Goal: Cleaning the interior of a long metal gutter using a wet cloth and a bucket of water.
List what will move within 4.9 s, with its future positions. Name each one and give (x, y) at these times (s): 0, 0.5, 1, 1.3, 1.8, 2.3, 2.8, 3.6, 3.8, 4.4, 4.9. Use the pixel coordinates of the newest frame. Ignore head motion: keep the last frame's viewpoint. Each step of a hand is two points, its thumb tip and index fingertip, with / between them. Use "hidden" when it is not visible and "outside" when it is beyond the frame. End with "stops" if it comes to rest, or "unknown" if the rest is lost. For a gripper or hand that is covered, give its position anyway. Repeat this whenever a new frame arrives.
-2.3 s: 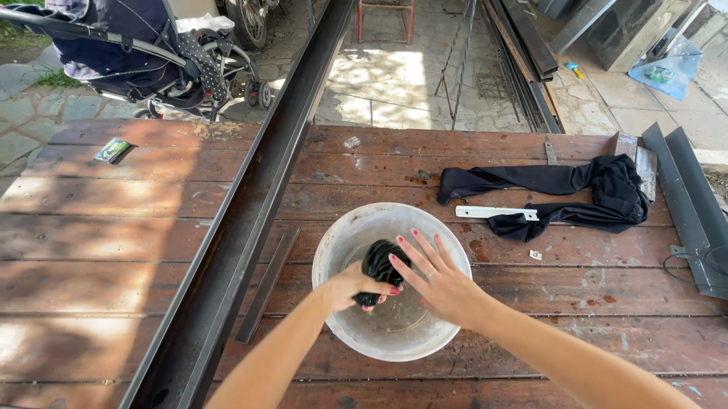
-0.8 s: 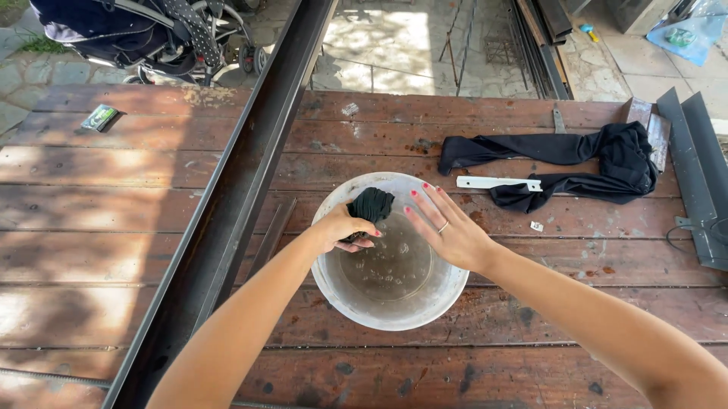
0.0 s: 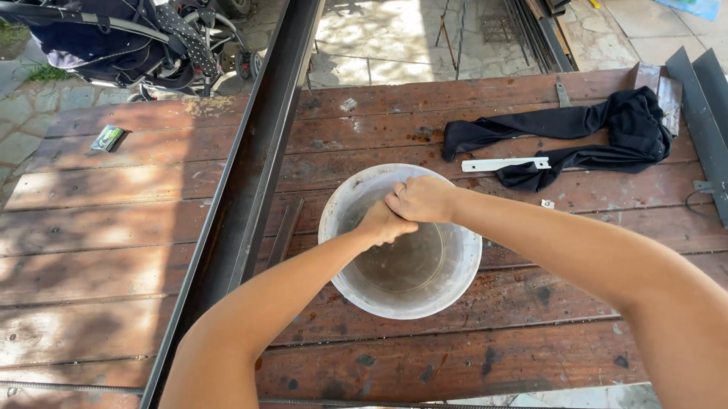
dark green cloth: (398, 209) (390, 208) (391, 211) (363, 193) (357, 281) outside outside outside outside outside outside
left hand: (417, 230)/(404, 227) (404, 221)/(388, 220) (402, 222)/(382, 215) (380, 221)/(355, 183) (356, 275)/(346, 258) outside outside outside outside outside outside
right hand: (399, 199)/(401, 196) (391, 200)/(393, 197) (400, 208)/(384, 190) (416, 221)/(409, 195) (364, 258)/(345, 250) outside outside outside outside outside outside

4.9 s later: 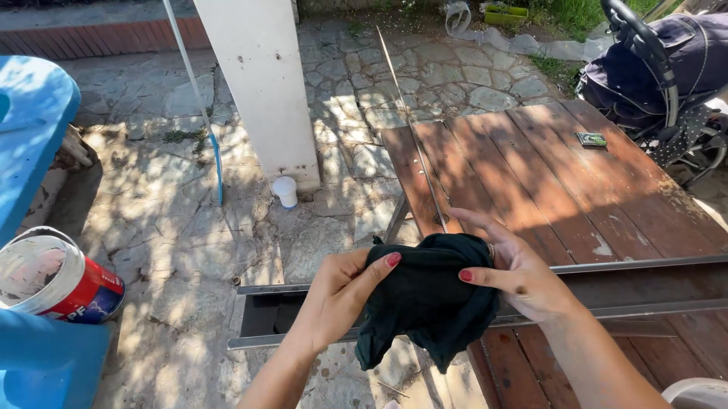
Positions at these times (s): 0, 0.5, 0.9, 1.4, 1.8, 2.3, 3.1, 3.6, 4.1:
dark green cloth: (425, 298) (459, 259) (453, 321) (439, 299) (448, 298) (458, 309) (305, 317) (198, 325) (276, 290)
black sandpaper sheet: (298, 315) (298, 315) (298, 315) (298, 315) (298, 315) (298, 315) (190, 312) (131, 325) (60, 341)
left hand: (402, 261)/(375, 293) (376, 231)/(353, 243) (379, 315)/(358, 326) (344, 301)/(331, 299) (274, 311)/(256, 312) (293, 319)/(203, 299) (176, 323)/(178, 320) unknown
right hand: (461, 277)/(449, 217) (561, 222)/(570, 197) (512, 302)/(516, 309) (441, 321)/(419, 309) (433, 307)/(414, 302) (416, 324)/(444, 326) (272, 331)/(299, 329) (171, 339)/(197, 339) (325, 282)/(318, 259)

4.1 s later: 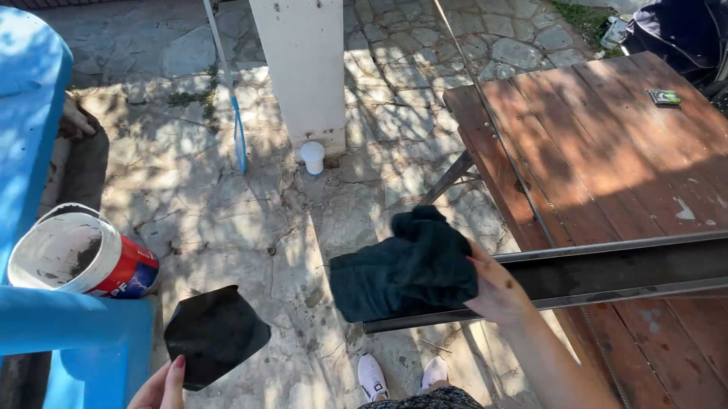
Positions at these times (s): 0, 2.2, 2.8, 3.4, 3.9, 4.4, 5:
dark green cloth: (407, 270) (490, 266) (354, 291) (478, 280) (527, 281) (328, 309) (369, 398)
black sandpaper sheet: (216, 335) hidden hidden hidden (275, 326) (250, 348) outside
right hand: (466, 261)/(449, 237) (473, 276)/(534, 264) (356, 311)/(361, 306) (527, 294)/(507, 272) (546, 306)/(563, 310) (322, 324)/(356, 325) outside

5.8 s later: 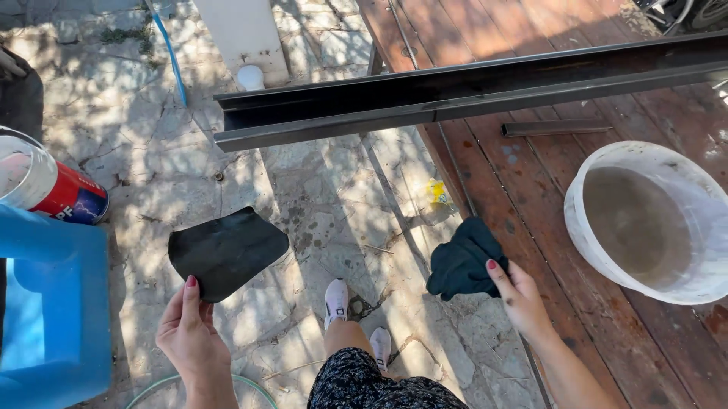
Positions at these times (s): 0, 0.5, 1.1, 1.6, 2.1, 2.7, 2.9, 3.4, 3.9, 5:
dark green cloth: (466, 261) (519, 222) (500, 217) (489, 185) stops
black sandpaper sheet: (227, 253) (189, 251) (184, 153) (193, 94) (204, 55) (282, 33) (292, 23) (297, 0) (303, 19) (315, 19)
left hand: (190, 285)/(194, 281) (156, 283)/(157, 283) (150, 161)/(151, 168) (155, 97)/(160, 103) (172, 44)/(178, 53) (261, 13)/(265, 25) (276, 0)/(282, 14) outside outside outside
right hand: (490, 264)/(479, 261) (552, 213)/(542, 221) (499, 188)/(510, 207) (405, 143)/(385, 147) (338, 142)/(333, 140) (321, 128)/(340, 160) (292, 116)/(318, 128) (227, 94)/(262, 129) (238, 87)/(275, 119) (251, 128)/(284, 150)

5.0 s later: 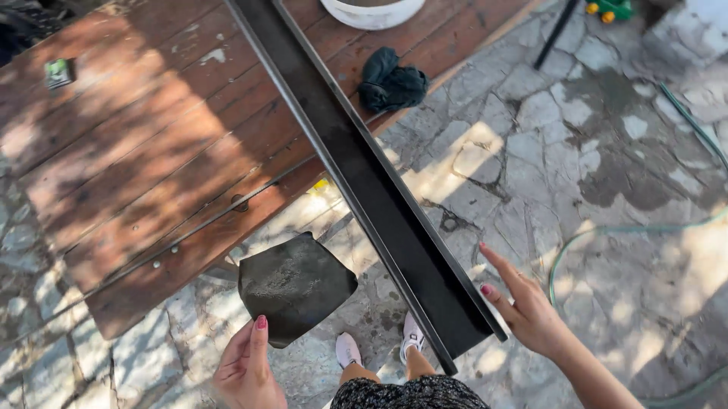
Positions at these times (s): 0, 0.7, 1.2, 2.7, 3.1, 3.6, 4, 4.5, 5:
black sandpaper sheet: (296, 287) (447, 349) (562, 218) outside outside outside (351, 6) (331, 131) (373, 181)
left hand: (263, 319)/(258, 319) (393, 376)/(394, 363) (504, 235)/(505, 228) (400, 90)/(373, 93) (410, 77)/(379, 79) (435, 68)/(408, 65) (454, 147)/(428, 148) (452, 226)/(425, 225) (434, 212)/(412, 191)
right hand: (488, 287)/(484, 249) (525, 355)/(525, 329) (632, 206)/(606, 203) outside (372, 9)/(354, 7) outside unknown

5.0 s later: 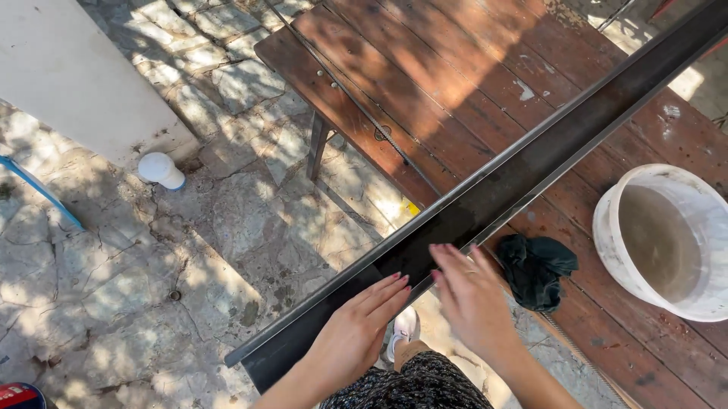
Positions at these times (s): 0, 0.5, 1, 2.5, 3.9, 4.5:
black sandpaper sheet: (419, 247) (435, 234) (440, 230) (441, 232) (395, 268) (401, 264)
left hand: (392, 316)/(412, 289) (435, 260)/(448, 238) (435, 262)/(447, 232) (434, 261)/(443, 229) (400, 299)/(404, 262) (402, 298)/(406, 261)
right hand: (433, 278)/(430, 251) (494, 302)/(493, 271) (503, 292)/(500, 270) (513, 257)/(522, 240) (520, 252)/(528, 236) (518, 252)/(527, 238)

